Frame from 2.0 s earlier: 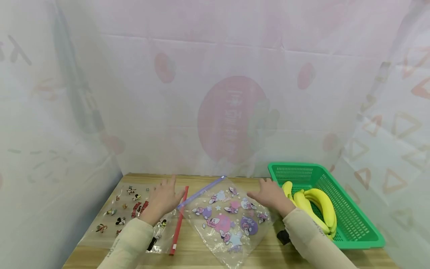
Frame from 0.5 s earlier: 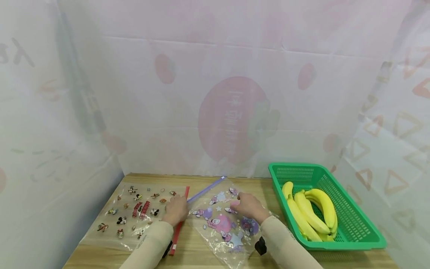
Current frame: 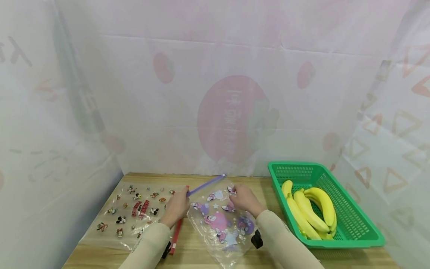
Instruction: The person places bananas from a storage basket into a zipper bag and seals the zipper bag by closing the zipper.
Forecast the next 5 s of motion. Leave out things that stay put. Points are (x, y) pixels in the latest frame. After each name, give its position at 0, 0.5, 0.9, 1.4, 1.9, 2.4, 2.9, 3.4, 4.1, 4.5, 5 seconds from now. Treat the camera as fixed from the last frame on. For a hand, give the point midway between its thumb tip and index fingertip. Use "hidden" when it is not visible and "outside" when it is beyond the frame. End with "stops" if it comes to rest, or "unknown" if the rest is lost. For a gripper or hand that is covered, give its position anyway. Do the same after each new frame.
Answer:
clear zipper bag with purple zipper and cartoon print: (220, 220) (221, 220) (223, 222) (221, 223) (215, 222) (209, 217) (204, 214) (202, 209) (184, 204) (184, 202) (185, 197)
left hand: (184, 194) (187, 190) (191, 187) (192, 182) (189, 176) (187, 174) (187, 173) (199, 181) (210, 186) (209, 184) (211, 182)
right hand: (226, 194) (225, 185) (225, 177) (226, 181) (228, 185) (229, 186) (228, 192) (222, 195) (214, 204) (211, 210) (213, 208)

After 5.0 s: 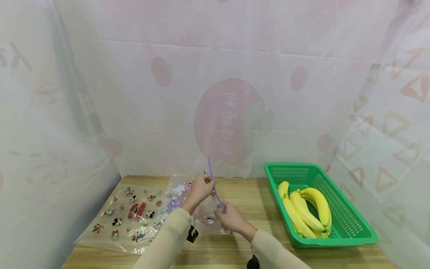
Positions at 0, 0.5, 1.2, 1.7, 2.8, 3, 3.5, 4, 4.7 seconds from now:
clear zipper bag with purple zipper and cartoon print: (183, 198) (199, 211) (200, 213) (199, 214) (202, 215) (203, 215) (205, 212) (205, 210) (202, 206)
left hand: (208, 183) (208, 186) (211, 186) (207, 186) (207, 193) (207, 192) (206, 196) (200, 193) (194, 188)
right hand: (210, 209) (211, 198) (215, 200) (217, 202) (223, 198) (224, 196) (226, 193) (229, 194) (232, 196)

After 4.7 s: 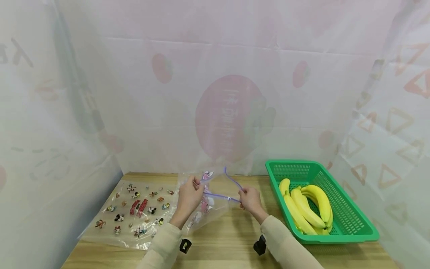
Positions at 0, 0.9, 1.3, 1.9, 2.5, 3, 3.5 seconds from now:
left hand: (195, 185) (193, 181) (199, 181) (201, 182) (197, 179) (203, 181) (204, 181)
right hand: (233, 193) (235, 196) (229, 195) (228, 193) (233, 196) (229, 195) (249, 182)

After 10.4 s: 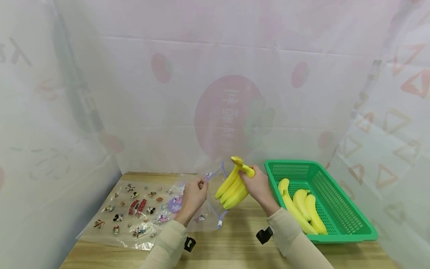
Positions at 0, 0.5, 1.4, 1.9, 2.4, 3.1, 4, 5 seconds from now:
clear zipper bag with purple zipper and cartoon print: (202, 209) (203, 210) (203, 208) (201, 207) (203, 207) (205, 206) (207, 203) (207, 202)
bunch of three yellow bananas: (234, 188) (230, 192) (226, 202) (221, 206) (216, 211) (212, 208) (209, 207) (208, 206)
left hand: (202, 185) (202, 185) (203, 185) (202, 185) (204, 184) (204, 183) (205, 179) (205, 176)
right hand: (237, 170) (234, 173) (228, 181) (222, 189) (217, 201) (211, 199) (210, 194) (212, 189)

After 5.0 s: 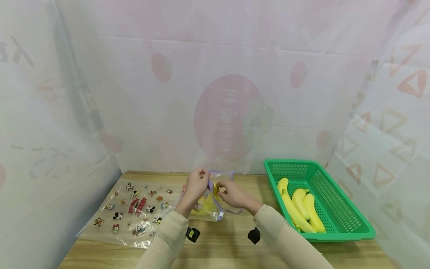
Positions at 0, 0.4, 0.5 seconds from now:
right hand: (211, 188) (231, 180) (236, 178)

